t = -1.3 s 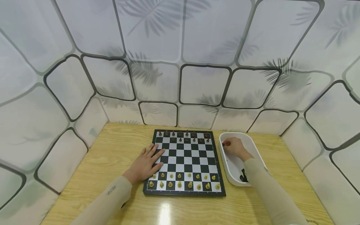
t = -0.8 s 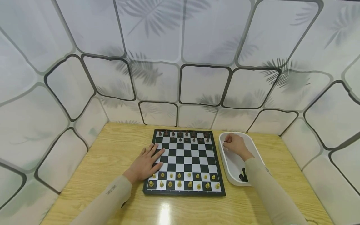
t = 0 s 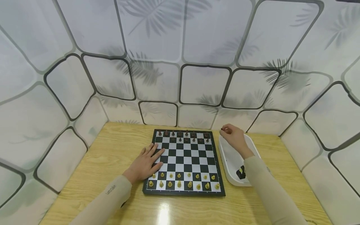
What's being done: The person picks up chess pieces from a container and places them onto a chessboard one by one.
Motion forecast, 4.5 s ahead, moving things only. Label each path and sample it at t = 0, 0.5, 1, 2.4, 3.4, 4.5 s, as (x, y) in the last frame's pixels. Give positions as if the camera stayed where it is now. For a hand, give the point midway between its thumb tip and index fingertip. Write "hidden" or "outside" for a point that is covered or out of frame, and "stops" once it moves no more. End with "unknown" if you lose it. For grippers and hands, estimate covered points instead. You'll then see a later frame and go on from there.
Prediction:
dark brown chess pawn: (222, 130) (210, 128) (198, 128) (171, 132) (167, 136) (166, 138)
right hand: (221, 130) (210, 129) (197, 129) (170, 132) (167, 136) (165, 137)

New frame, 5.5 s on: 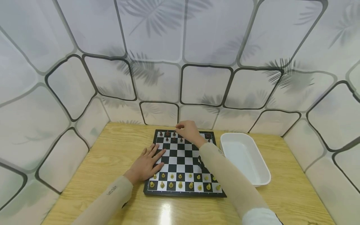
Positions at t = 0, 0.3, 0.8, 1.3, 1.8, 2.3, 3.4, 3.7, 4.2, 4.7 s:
dark brown chess pawn: hidden hidden hidden hidden hidden hidden (228, 156) (228, 156) (229, 158) (228, 148)
right hand: (176, 128) (186, 126) (211, 129) (228, 140) (228, 151) (226, 156) (225, 157) (227, 158) (227, 159) (226, 148)

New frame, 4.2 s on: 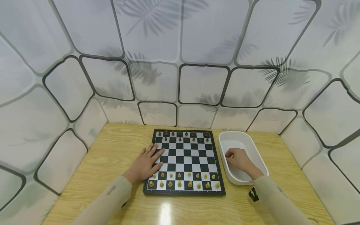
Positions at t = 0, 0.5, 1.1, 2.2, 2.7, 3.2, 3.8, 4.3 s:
dark brown chess pawn: (227, 156) (226, 146) (212, 136) (180, 132) (169, 133) (164, 134) (160, 136) (159, 137)
right hand: (225, 158) (225, 147) (211, 137) (179, 132) (168, 133) (164, 133) (158, 135) (159, 136)

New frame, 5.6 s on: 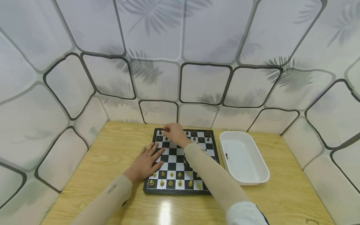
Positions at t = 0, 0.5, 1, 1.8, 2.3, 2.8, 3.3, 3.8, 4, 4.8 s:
right hand: (163, 130) (179, 125) (195, 125) (222, 134) (228, 143) (226, 151) (225, 154) (224, 156) (224, 156) (226, 151)

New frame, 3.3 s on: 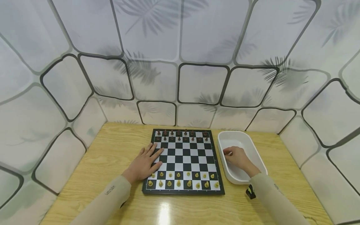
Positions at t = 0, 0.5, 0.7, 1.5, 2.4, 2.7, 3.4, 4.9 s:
dark brown chess knight: (226, 155) (226, 154) (226, 154) (225, 150) (226, 136) (220, 132) (209, 125) (200, 131)
right hand: (223, 154) (223, 155) (222, 155) (224, 150) (226, 138) (219, 135) (208, 127) (199, 131)

